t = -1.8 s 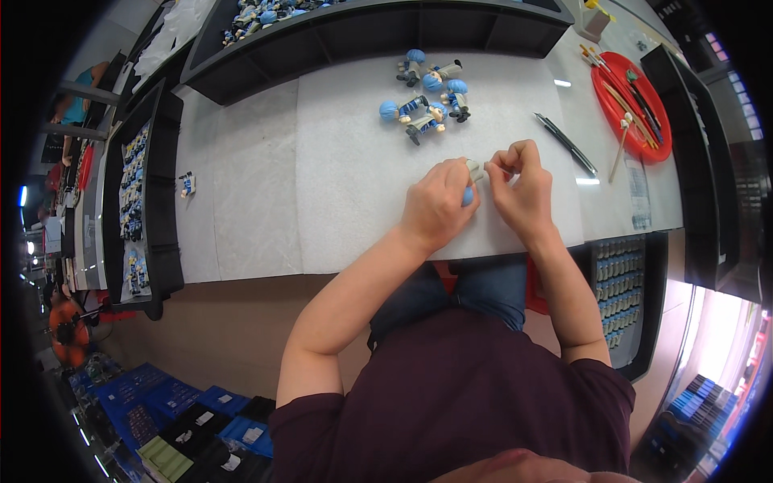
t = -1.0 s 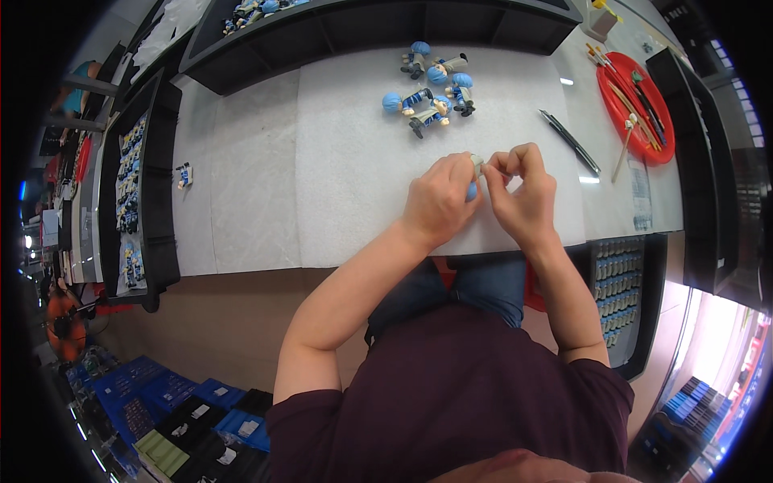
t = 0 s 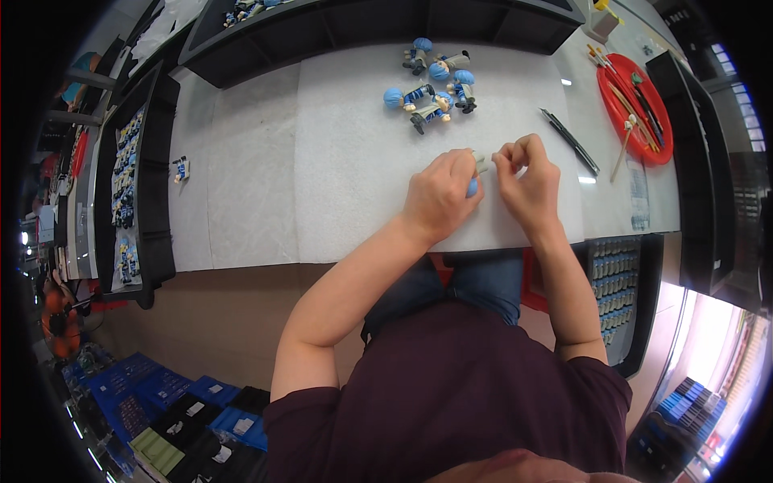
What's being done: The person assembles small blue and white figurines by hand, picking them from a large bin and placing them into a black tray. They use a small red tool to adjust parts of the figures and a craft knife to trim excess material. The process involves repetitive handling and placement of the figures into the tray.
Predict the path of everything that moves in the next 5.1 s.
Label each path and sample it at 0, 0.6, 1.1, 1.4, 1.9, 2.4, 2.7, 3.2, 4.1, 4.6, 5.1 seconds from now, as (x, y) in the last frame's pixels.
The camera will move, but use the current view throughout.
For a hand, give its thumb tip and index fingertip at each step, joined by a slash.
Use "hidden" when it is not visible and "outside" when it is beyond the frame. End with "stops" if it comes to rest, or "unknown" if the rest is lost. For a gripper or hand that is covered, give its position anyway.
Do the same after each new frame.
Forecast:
blue-haired figurine: (475, 175) (476, 174) (476, 176) (478, 173) (449, 159) (521, 189) (652, 297) (610, 335) hidden hidden hidden
left hand: (476, 179)/(470, 169) (477, 180)/(473, 169) (476, 177)/(473, 170) (480, 176)/(472, 167) (427, 127)/(439, 150) (478, 139)/(494, 161) (469, 171)/(469, 182) (452, 174)/(451, 180) (474, 189)/(477, 191) (322, 171)/(317, 160) (325, 153)/(321, 146)
right hand: (501, 153)/(514, 154) (496, 161)/(519, 164) (499, 164)/(518, 169) (508, 156)/(522, 152) (475, 201)/(469, 182) (550, 219)/(563, 214) (646, 302)/(655, 303) (609, 335)/(614, 333) (658, 293)/(668, 292) (547, 159)/(557, 132) (544, 144)/(544, 124)

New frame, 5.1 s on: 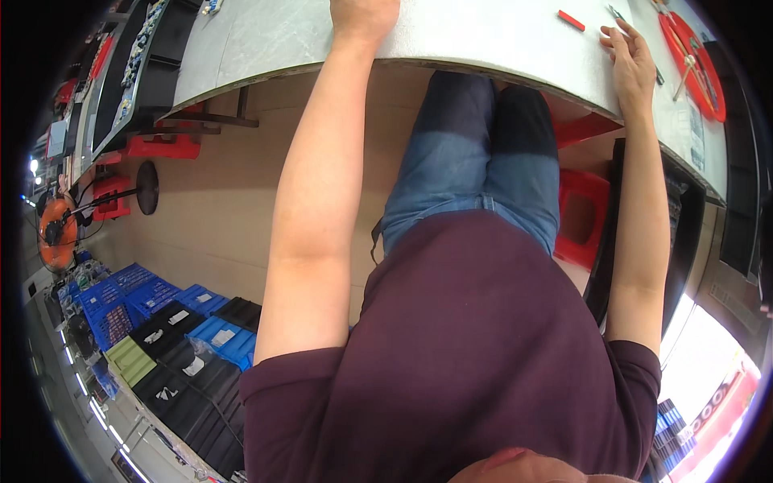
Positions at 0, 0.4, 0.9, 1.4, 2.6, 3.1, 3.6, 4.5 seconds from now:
left hand: outside outside outside outside outside outside outside (411, 3)/outside
right hand: (616, 33)/(615, 22) (634, 40)/(617, 15) (460, 150)/(432, 150) (509, 127)/(503, 101) unknown

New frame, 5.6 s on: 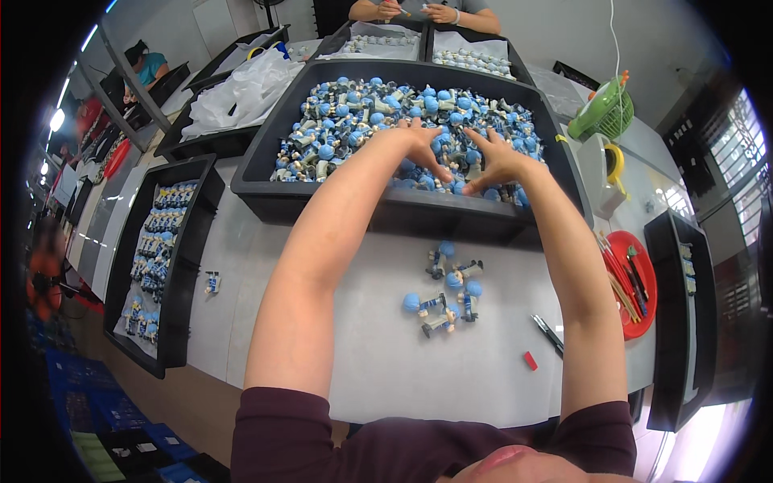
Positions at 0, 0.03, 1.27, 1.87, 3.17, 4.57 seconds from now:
handful of blue figurines: (457, 153) (457, 153) (446, 158) (445, 164) stops
left hand: (445, 185)/(436, 129) (443, 188)/(437, 131) (439, 186)/(436, 135) (437, 192)/(437, 139) (434, 186)/(431, 133) (430, 178)/(436, 136)
right hand: (468, 197)/(468, 131) (469, 198)/(467, 131) (460, 199)/(446, 141) (459, 198)/(445, 140) (460, 192)/(439, 137) (455, 179)/(439, 137)

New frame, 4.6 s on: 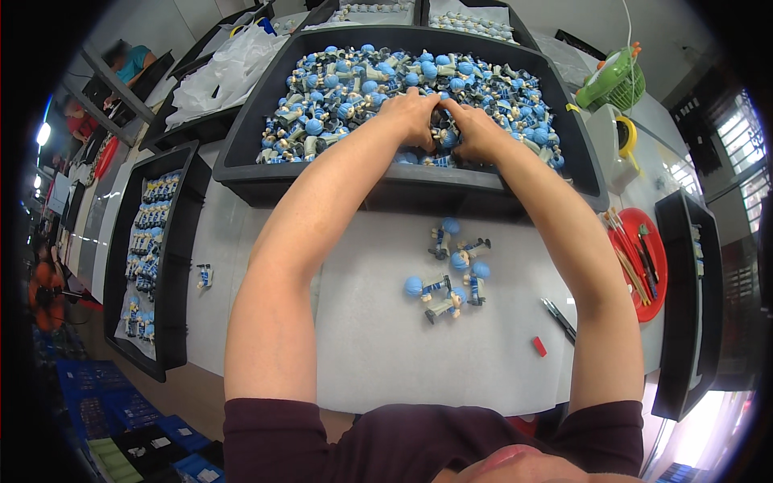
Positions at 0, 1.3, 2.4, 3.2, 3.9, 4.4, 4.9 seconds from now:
black craft knife: (560, 322) (560, 322) (560, 322) (563, 305) (562, 313) stops
handful of blue figurines: (443, 133) (430, 280) (445, 270) stops
left hand: (430, 149)/(435, 104) (419, 312)/(412, 240) (401, 307)/(381, 244) (439, 360)/(463, 340) (447, 329)/(472, 324) (506, 167)/(502, 125) (531, 171)/(507, 120)
right hand: (457, 149)/(438, 105) (444, 303)/(442, 253) (489, 311)/(514, 254) (556, 307)/(564, 292) (575, 235)/(589, 205) (531, 181)/(527, 111) (526, 148)/(528, 100)

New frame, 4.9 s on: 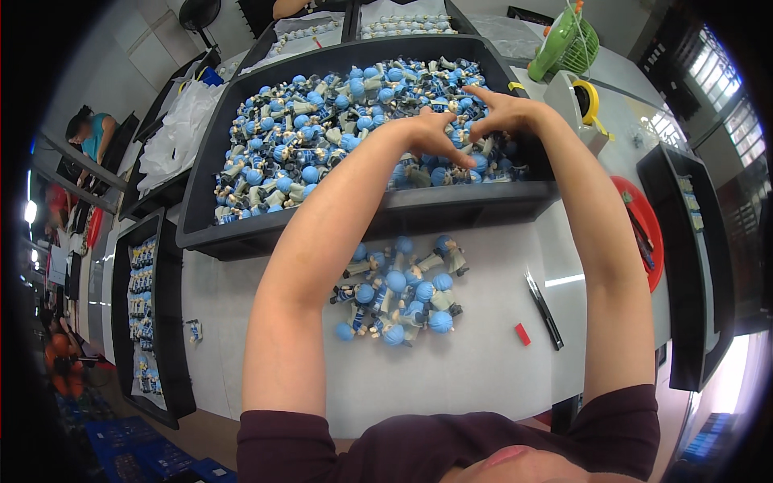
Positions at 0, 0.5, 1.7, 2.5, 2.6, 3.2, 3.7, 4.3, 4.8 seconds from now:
handful of blue figurines: (477, 142) (478, 142) (466, 141) (473, 141) (473, 140) (480, 140) (478, 138) (474, 84) (345, 302)
left hand: (477, 168)/(448, 117) (493, 178)/(453, 135) (477, 181)/(439, 129) (479, 176)/(449, 125) (477, 175)/(448, 125) (475, 168)/(452, 119) (469, 162)/(449, 111) (461, 106)/(444, 40) (363, 340)/(324, 271)
right hand: (470, 143)/(467, 89) (466, 150)/(461, 91) (464, 150)/(456, 95) (469, 149)/(464, 97) (469, 147)/(465, 97) (457, 115)/(469, 97) (460, 124)/(464, 95) (465, 57)/(475, 25) (329, 303)/(331, 229)

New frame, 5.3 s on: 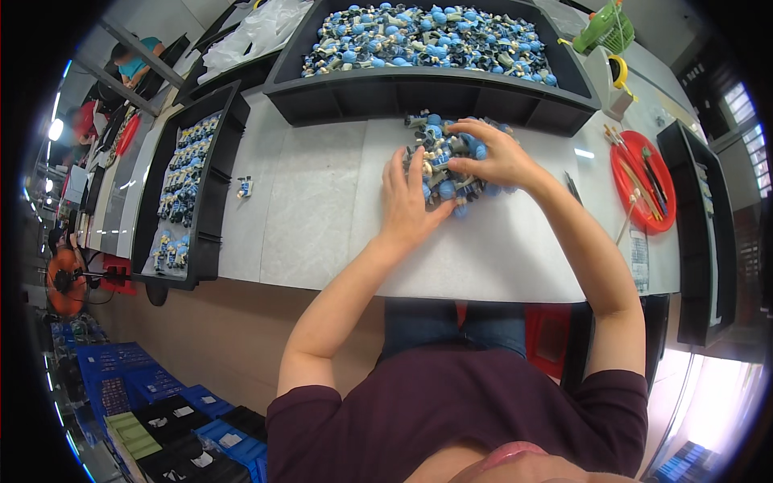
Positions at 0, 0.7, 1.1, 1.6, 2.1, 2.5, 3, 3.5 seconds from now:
handful of blue figurines: (444, 164) (458, 171) stops
left hand: (453, 206)/(419, 149) (456, 235)/(433, 160) (470, 231)/(472, 168) (458, 66)/(457, 31) (495, 77)/(489, 28) (490, 68)/(484, 27) (488, 70)/(486, 35) (485, 70)/(487, 35)
right hand: (453, 163)/(451, 126) (493, 204)/(502, 145) (523, 173)/(531, 132) (533, 60)/(535, 30) (506, 71)/(485, 18) (511, 67)/(488, 25) stops

